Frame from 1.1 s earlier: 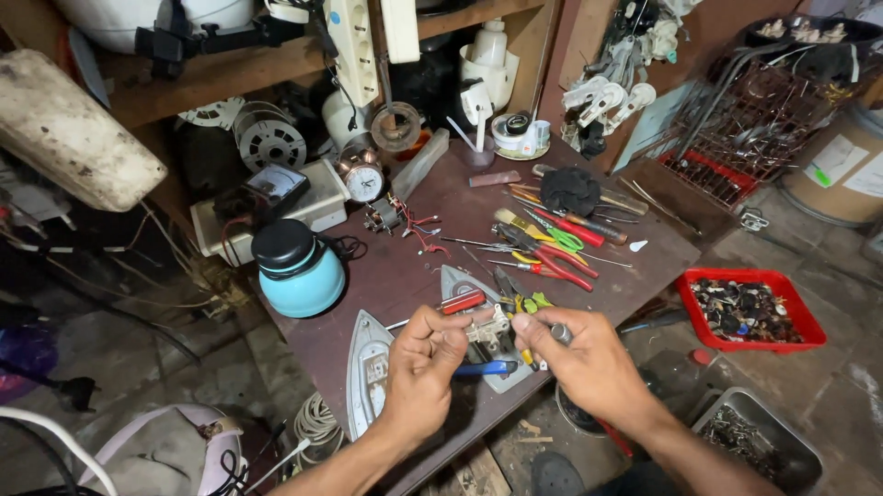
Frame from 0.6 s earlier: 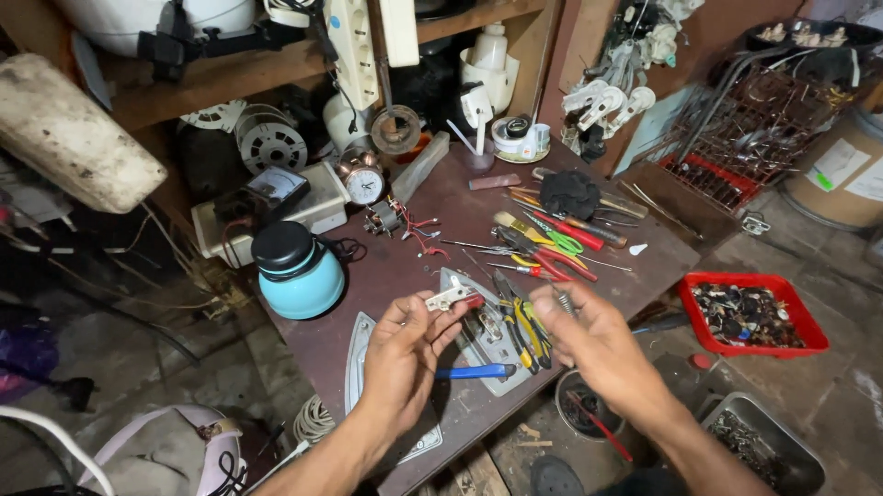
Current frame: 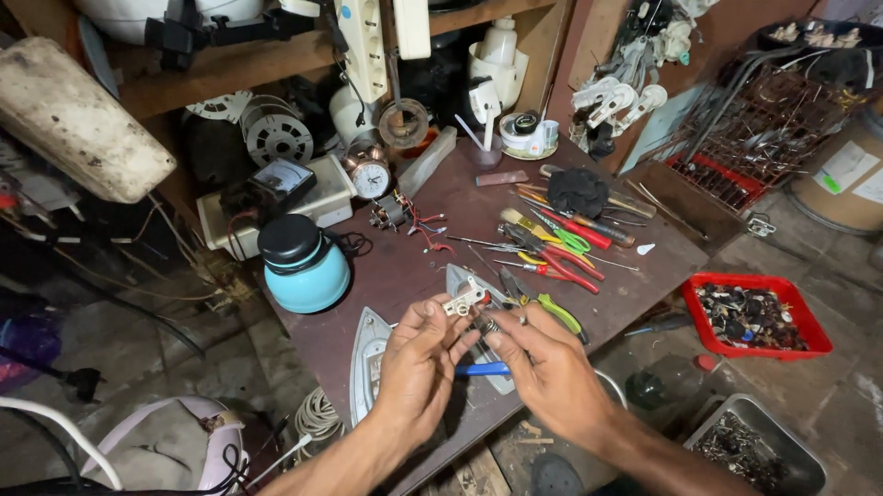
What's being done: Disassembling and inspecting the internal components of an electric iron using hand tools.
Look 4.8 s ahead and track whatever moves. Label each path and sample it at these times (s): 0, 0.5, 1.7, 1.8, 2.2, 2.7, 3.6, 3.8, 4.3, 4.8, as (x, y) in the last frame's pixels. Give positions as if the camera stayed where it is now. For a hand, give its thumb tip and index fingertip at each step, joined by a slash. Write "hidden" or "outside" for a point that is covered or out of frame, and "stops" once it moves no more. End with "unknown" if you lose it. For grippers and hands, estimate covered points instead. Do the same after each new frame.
small metal tool with coiled spring handle: (493, 327) (501, 325) (504, 328) (498, 334) (500, 331) (506, 326) (508, 331) (510, 332) (518, 333) (523, 332)

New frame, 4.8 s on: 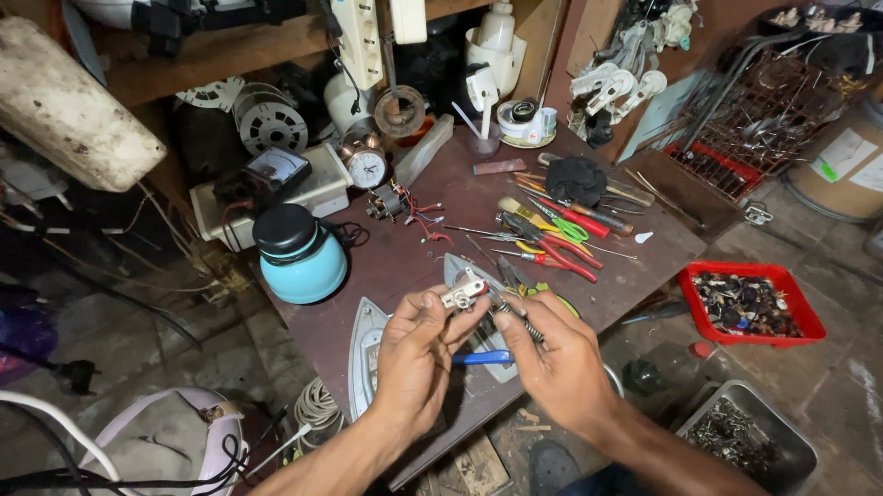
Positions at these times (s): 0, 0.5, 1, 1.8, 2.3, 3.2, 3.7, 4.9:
small metal and white ceramic iron thermostat: (464, 292) (467, 295) (448, 284) (361, 273) (336, 272) (342, 277) (356, 288) (442, 320)
small metal tool with coiled spring handle: (521, 321) (519, 323) (530, 315) (469, 336) (471, 346) stops
left hand: (437, 297)/(445, 294) (441, 299)/(445, 304) (419, 291)/(428, 289) (330, 266)/(342, 277) (305, 266)/(324, 277) (312, 271)/(330, 279) (327, 274)/(345, 277) (424, 296)/(435, 312)
right hand: (505, 320)/(499, 298) (498, 321)/(489, 303) (510, 319)/(504, 295) (472, 345)/(464, 328) (510, 311)/(513, 293) (532, 317)/(530, 301) (514, 334)/(542, 344) (488, 327)/(466, 308)

